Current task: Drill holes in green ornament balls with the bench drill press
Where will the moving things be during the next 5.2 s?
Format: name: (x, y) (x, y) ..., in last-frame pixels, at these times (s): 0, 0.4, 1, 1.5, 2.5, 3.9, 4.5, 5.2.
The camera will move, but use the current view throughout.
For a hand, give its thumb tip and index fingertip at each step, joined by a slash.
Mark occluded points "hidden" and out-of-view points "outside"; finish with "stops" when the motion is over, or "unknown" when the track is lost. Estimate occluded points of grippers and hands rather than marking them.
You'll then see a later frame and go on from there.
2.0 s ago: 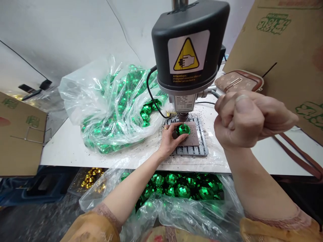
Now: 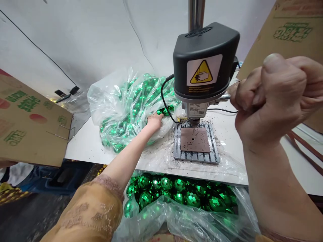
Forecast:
drill press feed lever: (228, 97) (232, 95) (239, 95) (241, 94) (234, 99) (231, 103) (232, 98) (230, 97)
green faceted ornament ball: hidden hidden (183, 132) (189, 132) (194, 135) (194, 135) hidden hidden
right hand: (263, 64)/(255, 101) (261, 65)/(259, 105) (270, 56)/(260, 103) (272, 36)/(261, 89) (259, 85)/(261, 122) (242, 104)/(254, 130) (270, 51)/(268, 94) (267, 56)/(262, 98)

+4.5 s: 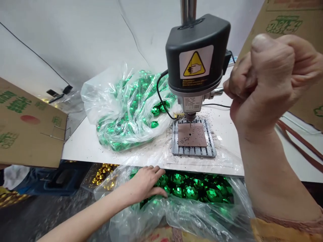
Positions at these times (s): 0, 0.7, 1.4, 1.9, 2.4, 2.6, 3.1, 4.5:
green faceted ornament ball: (154, 124) (155, 118) (185, 129) (189, 131) (191, 130) (191, 131) (191, 130) hidden
left hand: (166, 192)/(163, 176) (157, 125)/(158, 114) (189, 133)/(182, 123) (193, 135)/(188, 124) (196, 136)/(189, 125) (196, 136)/(189, 125) (196, 136)/(189, 125) (171, 191)/(172, 179)
right hand: (259, 40)/(258, 84) (256, 46)/(252, 88) (257, 42)/(256, 90) (256, 44)/(252, 90) (254, 66)/(254, 108) (249, 76)/(255, 112) (237, 99)/(246, 124) (255, 36)/(258, 82)

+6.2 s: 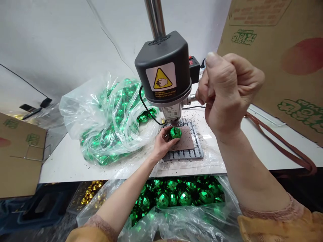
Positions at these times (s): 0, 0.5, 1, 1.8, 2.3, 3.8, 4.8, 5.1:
drill press feed lever: (196, 98) (195, 98) (196, 100) (197, 105) (195, 100) stops
green faceted ornament ball: (143, 118) (143, 118) (143, 118) (143, 118) (143, 118) (145, 120) (171, 132) (175, 132)
left hand: (179, 138)/(173, 127) (183, 140)/(176, 130) (184, 140)/(176, 130) (183, 140)/(177, 130) (182, 140)/(174, 132) (150, 120)/(148, 119) (174, 131)/(166, 128) (177, 134)/(170, 128)
right hand: (208, 54)/(214, 94) (206, 56)/(216, 94) (206, 91)/(217, 120) (203, 114)/(218, 130) (204, 74)/(215, 106) (209, 61)/(212, 97) (208, 62)/(217, 101) (209, 64)/(218, 100)

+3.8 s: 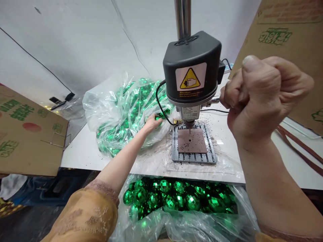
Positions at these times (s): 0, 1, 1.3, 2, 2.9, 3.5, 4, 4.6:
green faceted ornament ball: (158, 118) (188, 132) (192, 132) (195, 138) (192, 137) (192, 137) (172, 192) hidden
left hand: (162, 118)/(160, 117) (187, 132)/(179, 128) (190, 135)/(182, 128) (196, 143)/(189, 131) (196, 143)/(189, 131) (196, 143)/(189, 131) (177, 192)/(175, 180) unknown
right hand: (247, 61)/(243, 99) (245, 61)/(250, 104) (247, 63)/(251, 102) (241, 79)/(247, 116) (231, 111)/(249, 134) (234, 100)/(241, 128) (250, 39)/(261, 73) (240, 48)/(247, 86)

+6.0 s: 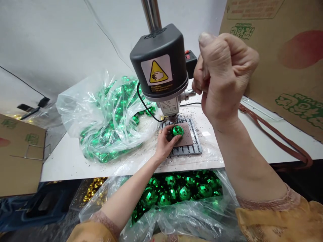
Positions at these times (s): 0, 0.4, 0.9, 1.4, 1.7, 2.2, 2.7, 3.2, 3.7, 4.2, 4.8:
drill press feed lever: (194, 93) (193, 94) (193, 96) (193, 99) (194, 100) (192, 96) (191, 96) (189, 93) (191, 94) (194, 93) (196, 92)
green faceted ornament ball: (177, 132) (176, 131) (177, 130) (177, 131) (177, 131) (174, 145) hidden hidden hidden hidden hidden
green faceted ornament ball: hidden hidden hidden hidden hidden hidden hidden (152, 112) (152, 130) (170, 130) (175, 131)
left hand: (180, 134)/(174, 126) (180, 134)/(175, 126) (180, 134)/(175, 126) (180, 134)/(175, 126) (180, 134)/(174, 126) (180, 149)/(173, 140) (171, 177)/(172, 170) (154, 117)/(154, 112) (155, 131)/(149, 124) (172, 132)/(166, 127) (178, 134)/(172, 127)
right hand: (207, 20)/(211, 76) (204, 60)/(213, 98) (205, 86)/(217, 113) (201, 103)/(216, 122) (199, 111)/(215, 127) (203, 51)/(214, 88) (203, 56)/(212, 91) (201, 57)/(207, 92) (203, 54)/(210, 93) (207, 47)/(209, 92) (209, 47)/(209, 92)

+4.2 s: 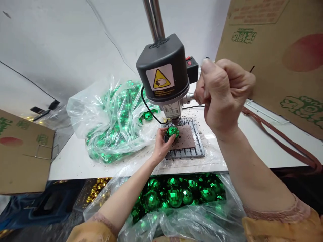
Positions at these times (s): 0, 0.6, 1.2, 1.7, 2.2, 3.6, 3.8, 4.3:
green faceted ornament ball: (173, 132) (178, 133) (180, 134) (180, 134) (180, 134) hidden hidden hidden
green faceted ornament ball: (147, 116) (147, 116) (147, 116) (147, 116) (147, 116) (149, 118) (147, 122) (172, 136)
left hand: (175, 134)/(169, 129) (181, 137)/(174, 129) (184, 139)/(177, 129) (183, 140)/(178, 129) (184, 140)/(177, 129) (154, 111)/(152, 113) (151, 117)/(150, 117) (173, 136)/(171, 128)
right hand: (205, 58)/(209, 97) (206, 59)/(209, 96) (204, 74)/(214, 106) (203, 97)/(214, 121) (199, 114)/(216, 130) (201, 65)/(210, 98) (203, 62)/(211, 97) (204, 60)/(210, 96)

